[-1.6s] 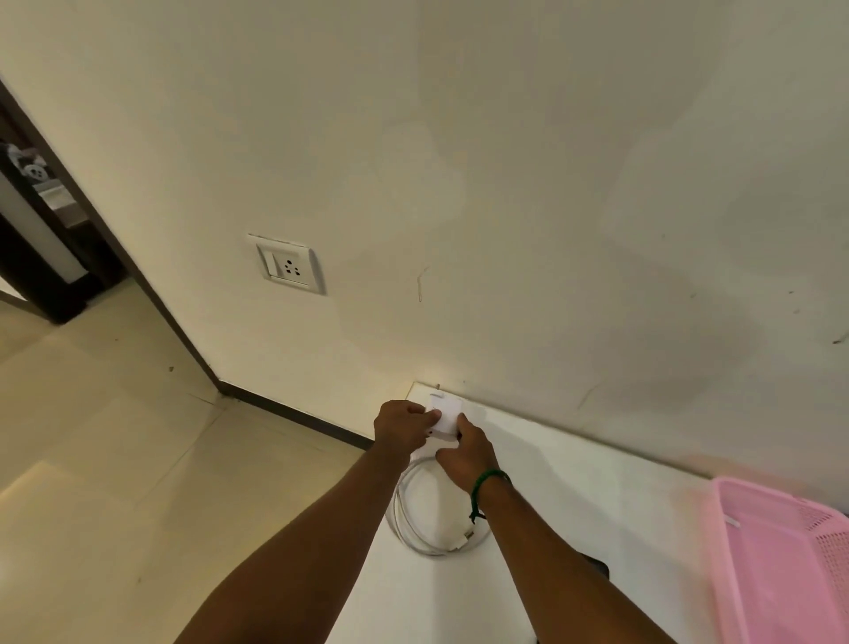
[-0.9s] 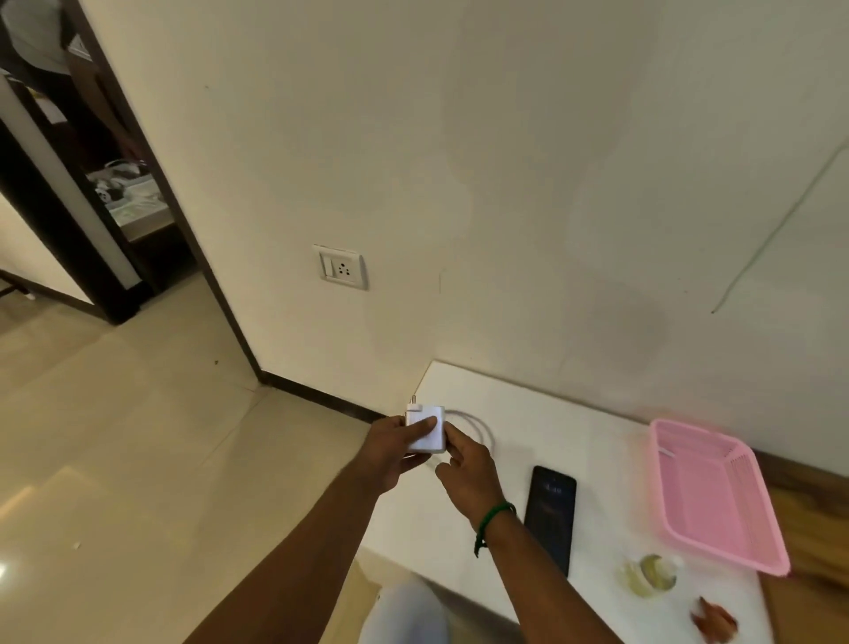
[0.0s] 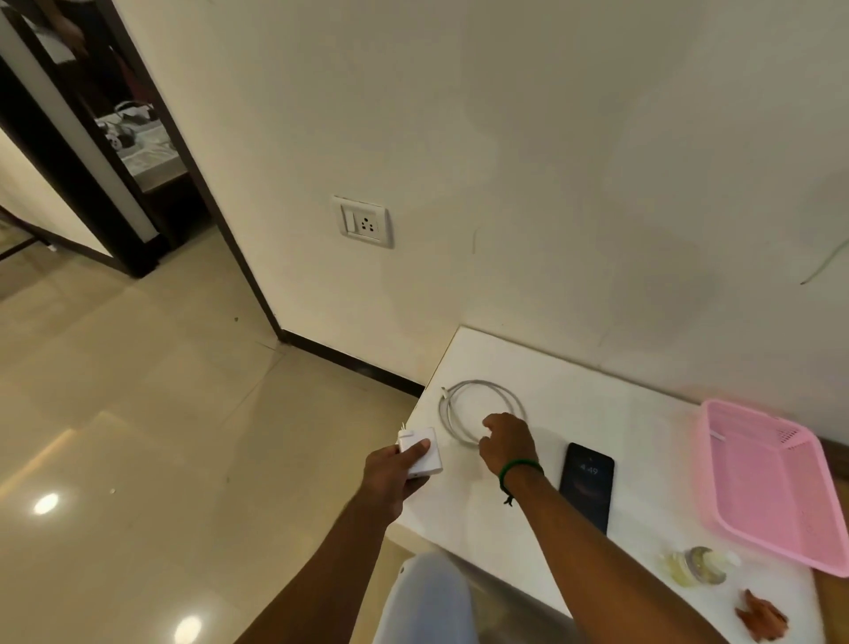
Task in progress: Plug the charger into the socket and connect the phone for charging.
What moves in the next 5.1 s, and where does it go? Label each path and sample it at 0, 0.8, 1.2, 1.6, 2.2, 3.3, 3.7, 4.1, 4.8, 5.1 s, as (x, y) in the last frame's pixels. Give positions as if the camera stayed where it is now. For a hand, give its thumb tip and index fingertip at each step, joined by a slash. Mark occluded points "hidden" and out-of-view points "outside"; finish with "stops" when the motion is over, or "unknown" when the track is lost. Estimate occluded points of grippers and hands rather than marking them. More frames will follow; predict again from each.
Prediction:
white charger adapter: (419, 453) (425, 442) (436, 433) (468, 428) (551, 510) (369, 469) (306, 451) (399, 405) (514, 377) (552, 380)
white charging cable: (480, 382) (481, 368) (482, 359) (525, 351) (669, 519) (681, 607) (691, 615) outside outside outside
left hand: (430, 446)/(422, 450) (432, 435)/(426, 439) (445, 425)/(439, 427) (475, 421)/(473, 418) (568, 507)/(562, 483) (377, 485)/(384, 466) (308, 473)/(324, 445) (420, 400)/(419, 397) (522, 356)/(545, 371) (563, 359)/(590, 389)
right hand: (490, 440)/(485, 425) (458, 417)/(463, 428) (484, 397)/(479, 407) (543, 378)/(534, 383) (618, 419)/(610, 423) (691, 441)/(697, 442) (705, 457)/(705, 455) (680, 468)/(671, 477) (652, 473)/(658, 477) (678, 407)/(678, 397)

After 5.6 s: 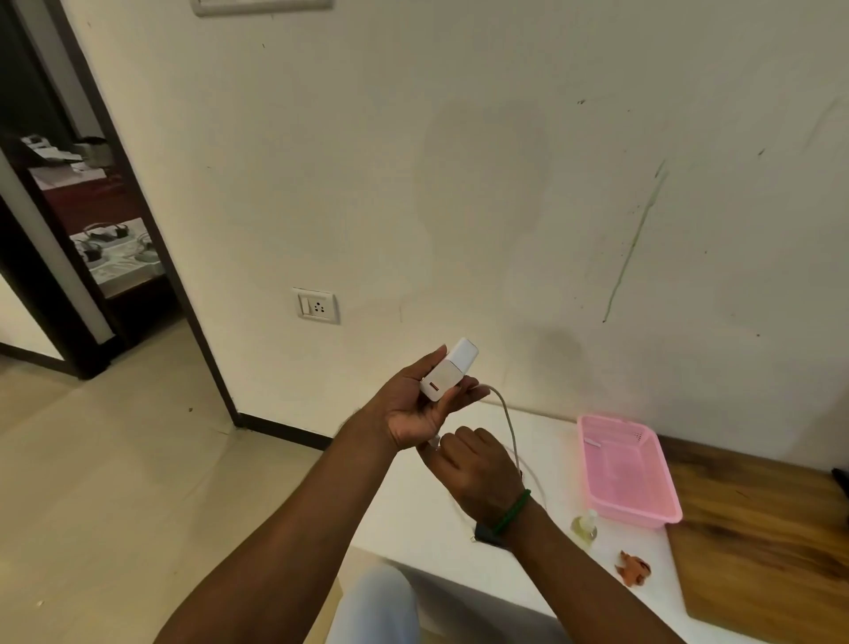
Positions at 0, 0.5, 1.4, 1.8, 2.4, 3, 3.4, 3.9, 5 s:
white charger adapter: (450, 369) (458, 365) (454, 356) (458, 352) (464, 358) (466, 362) (467, 371) (464, 347) (281, 265)
white charging cable: (512, 432) (511, 414) (540, 500) (445, 463) (445, 458) (446, 464) (447, 464) (445, 462) (389, 405)
left hand: (451, 352)/(476, 380) (461, 348)/(485, 378) (459, 342)/(460, 355) (461, 342)/(461, 354) (469, 349)/(466, 350) (473, 356)/(459, 352) (476, 367)/(459, 363) (472, 366)/(465, 356) (287, 270)/(281, 268)
right hand: (429, 449)/(425, 435) (441, 438)/(439, 425) (532, 356)/(531, 352) (472, 400)/(464, 403) (477, 395)/(476, 404) (475, 397)/(473, 406) (472, 400)/(471, 413) (462, 382)/(457, 386) (435, 461)/(437, 471)

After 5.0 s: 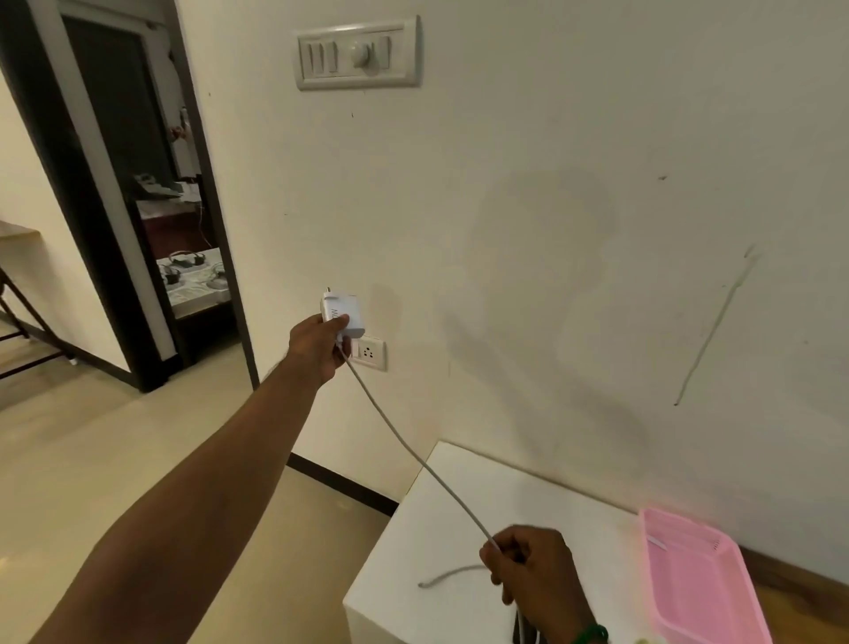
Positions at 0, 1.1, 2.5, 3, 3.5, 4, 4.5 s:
white charger adapter: (344, 316) hidden (364, 362) (366, 360) (368, 358) (367, 360) (363, 367)
white charging cable: (438, 478) hidden (412, 417) (413, 412) (414, 409) (417, 413) (429, 419)

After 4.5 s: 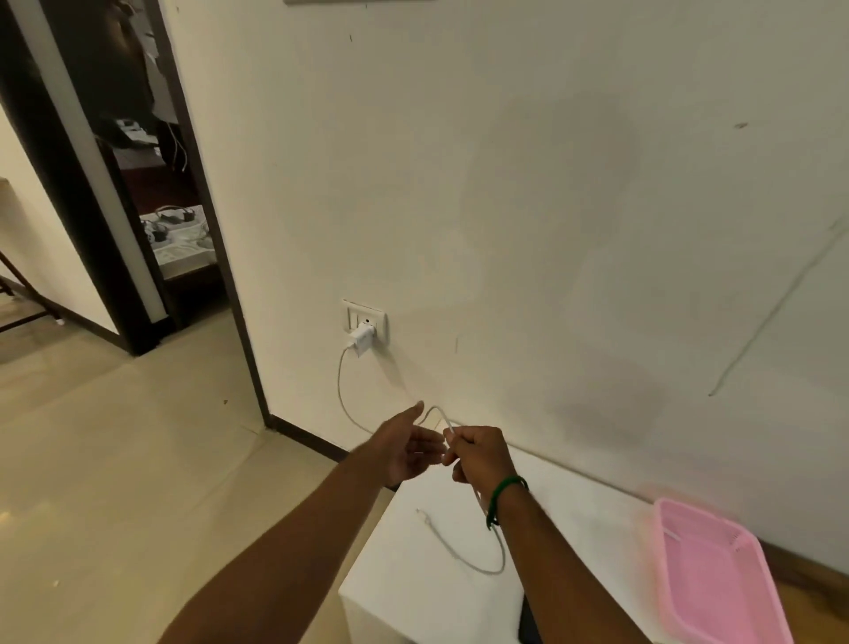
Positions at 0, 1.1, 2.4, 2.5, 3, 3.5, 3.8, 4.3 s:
white charging cable: (438, 409) (478, 537) (438, 584) (435, 588) (396, 586) (416, 594) (427, 589) (421, 573)
black smartphone: (528, 625) (528, 625) (528, 625) (528, 625) (528, 625) (528, 625) (528, 625) (554, 599)
left hand: (425, 406)/(442, 443) (422, 486)/(425, 498) (399, 559)/(394, 554) (412, 536)/(405, 535) (589, 482)/(598, 510) (603, 549)/(613, 566) (575, 579)/(579, 595) (529, 560)/(530, 590)
right hand: (449, 434)/(437, 448) (589, 604)/(596, 617) (632, 513)/(622, 519) (614, 516)/(603, 523) (554, 562)/(548, 580) (581, 571)/(575, 566) (595, 596)/(587, 610) (580, 601)/(569, 613)

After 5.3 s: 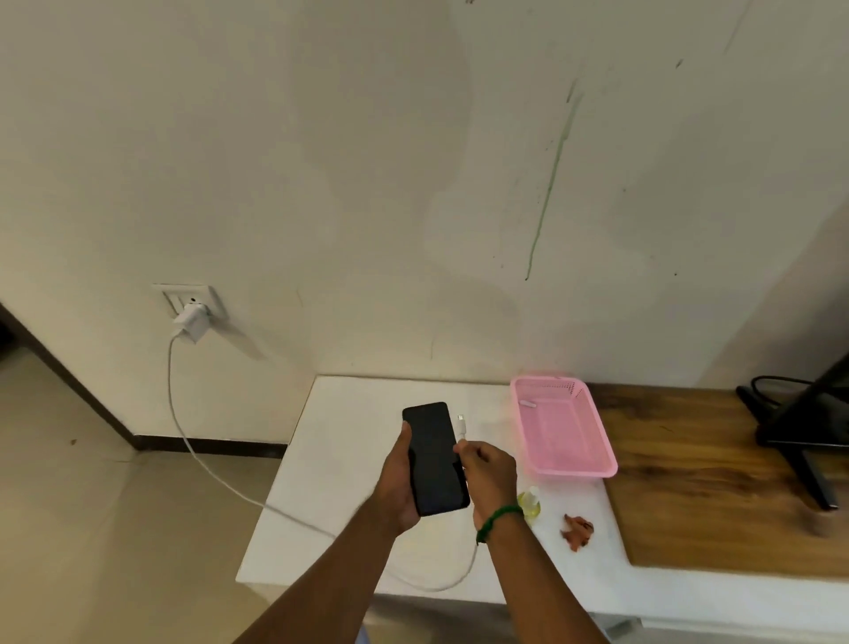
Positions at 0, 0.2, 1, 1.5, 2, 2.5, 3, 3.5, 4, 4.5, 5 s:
white charging cable: (295, 518) (283, 531) (224, 602) (240, 556) (233, 577) (234, 587) (239, 582) (240, 579) (242, 573) stops
black smartphone: (435, 458) (436, 448) (422, 434) (415, 430) stops
left hand: (409, 424)/(452, 442) (399, 405)/(447, 416) (364, 363)/(444, 362) (354, 357)/(441, 359) (357, 359)/(445, 362) (364, 358)/(451, 364) (363, 365)/(451, 373) (360, 365)/(447, 369) stops
right hand: (458, 445)/(451, 459) (473, 429)/(465, 440) (445, 513)/(437, 527) (444, 517)/(445, 522) (443, 520)/(445, 523) (444, 512)/(445, 530) (442, 507)/(447, 539) (448, 504)/(450, 538) (446, 503)/(450, 536) stops

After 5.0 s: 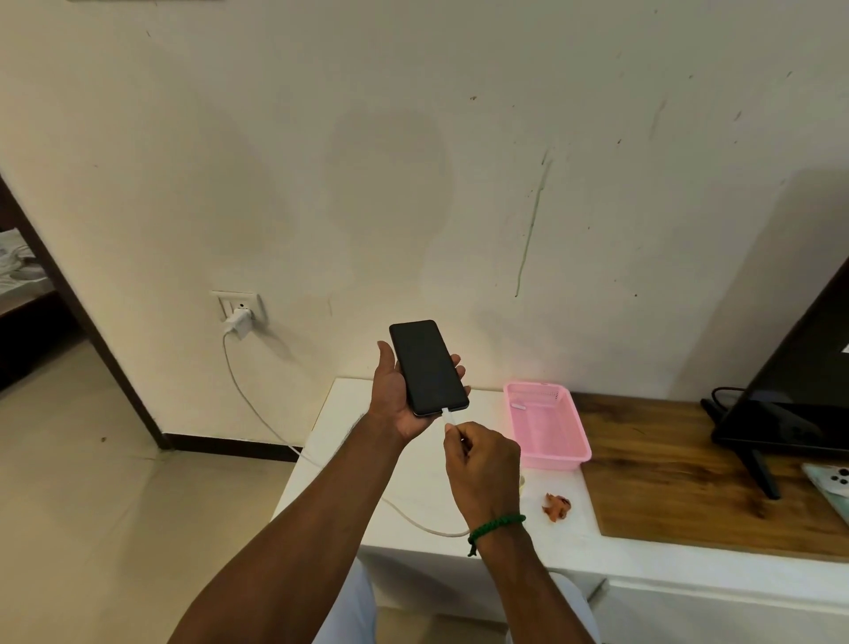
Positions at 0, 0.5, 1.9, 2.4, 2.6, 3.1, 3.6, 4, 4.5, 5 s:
left hand: (388, 340)/(448, 345) (385, 336)/(447, 342) (396, 342)/(446, 341) (396, 352)/(444, 348) (399, 355)/(445, 352) (402, 358)/(442, 351) (405, 356)/(440, 349) (406, 357)/(441, 351) (397, 351)/(443, 349) (396, 346)/(447, 345)
right hand: (447, 421)/(450, 448) (445, 424)/(450, 450) (450, 428)/(454, 452) (455, 419)/(459, 445) (456, 415)/(459, 440) (456, 409)/(459, 428) (449, 411)/(451, 430) stops

